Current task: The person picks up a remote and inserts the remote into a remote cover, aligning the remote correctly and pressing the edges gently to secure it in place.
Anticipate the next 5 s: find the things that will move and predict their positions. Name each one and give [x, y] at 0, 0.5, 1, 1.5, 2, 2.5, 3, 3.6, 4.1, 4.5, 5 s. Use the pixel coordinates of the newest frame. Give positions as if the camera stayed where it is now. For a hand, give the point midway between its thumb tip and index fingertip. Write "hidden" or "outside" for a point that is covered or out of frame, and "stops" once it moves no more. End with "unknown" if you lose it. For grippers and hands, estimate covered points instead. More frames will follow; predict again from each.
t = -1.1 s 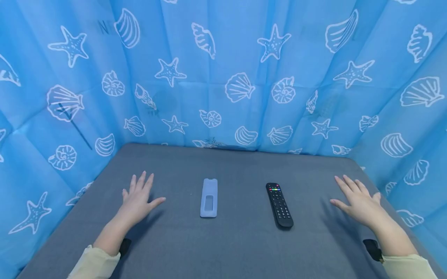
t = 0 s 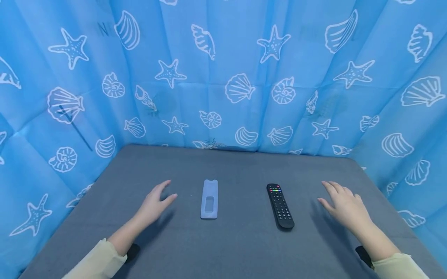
left hand: [176, 188] [192, 192] [207, 201] [215, 202] [229, 201] [245, 203] [256, 205] [268, 208] [278, 211] stops
right hand: [326, 192] [308, 197] [299, 200] [295, 202] [293, 200] [293, 197] [290, 194] [286, 194] [286, 195] [286, 195] [282, 196]

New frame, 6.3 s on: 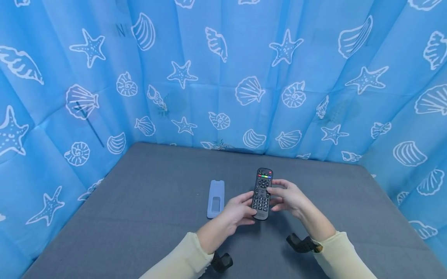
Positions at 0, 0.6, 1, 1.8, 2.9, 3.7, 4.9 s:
black remote control: [262, 194] [258, 192] [257, 191] [254, 184] [252, 178] [252, 178] [249, 179]
left hand: [259, 202] [255, 200] [254, 199] [251, 195] [250, 189] [249, 188] [255, 191]
right hand: [273, 185] [271, 182] [269, 181] [267, 174] [266, 169] [265, 168] [260, 170]

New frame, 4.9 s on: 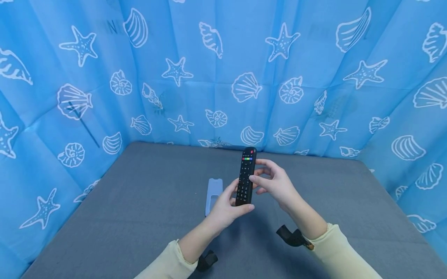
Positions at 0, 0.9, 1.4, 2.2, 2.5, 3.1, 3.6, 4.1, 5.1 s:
black remote control: [246, 178] [248, 185] [250, 186] [251, 187] [250, 186] [246, 184] [244, 182] [248, 180] [253, 180]
left hand: [253, 189] [253, 195] [257, 198] [257, 201] [256, 200] [252, 197] [247, 196] [250, 200] [245, 201]
right hand: [257, 168] [256, 168] [258, 168] [260, 165] [260, 164] [254, 176] [252, 179] [256, 176] [261, 174]

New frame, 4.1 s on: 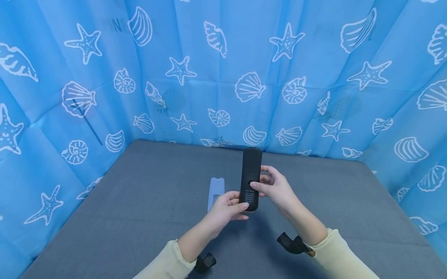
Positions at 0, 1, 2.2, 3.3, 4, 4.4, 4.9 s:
left hand: [252, 199] [247, 201] [213, 189] [212, 191] stops

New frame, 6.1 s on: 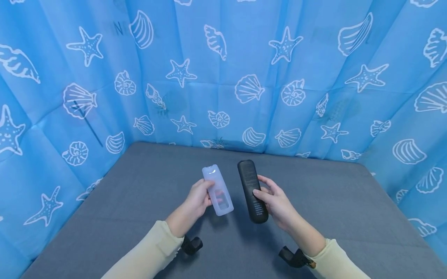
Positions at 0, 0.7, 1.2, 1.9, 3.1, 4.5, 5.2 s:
black remote control: [253, 191] [248, 197] [244, 201] [240, 207] [242, 204] stops
translucent remote cover: [218, 190] [215, 179] [212, 175] [217, 169] [220, 170] stops
left hand: [217, 180] [213, 171] [212, 166] [219, 164] [222, 172] [221, 174] [224, 177]
right hand: [260, 183] [256, 188] [250, 191] [244, 198] [244, 196] [246, 193] [244, 192]

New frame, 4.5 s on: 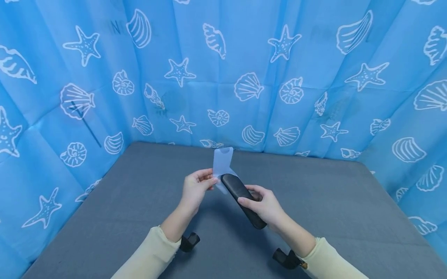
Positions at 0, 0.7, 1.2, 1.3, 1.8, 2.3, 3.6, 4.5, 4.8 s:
black remote control: [244, 201] [242, 200] [242, 201] [243, 201] [246, 200] [243, 180] [255, 177] [248, 177] [245, 175]
translucent remote cover: [224, 170] [222, 168] [218, 171] [219, 172] [217, 179] [209, 174] [230, 193] [239, 212] [239, 208]
left hand: [220, 174] [223, 177] [228, 182] [229, 183] [228, 185] [221, 177] [238, 187] [253, 198] [251, 194]
right hand: [245, 193] [244, 192] [243, 191] [243, 192] [244, 192] [263, 173] [270, 168] [255, 163] [253, 157]

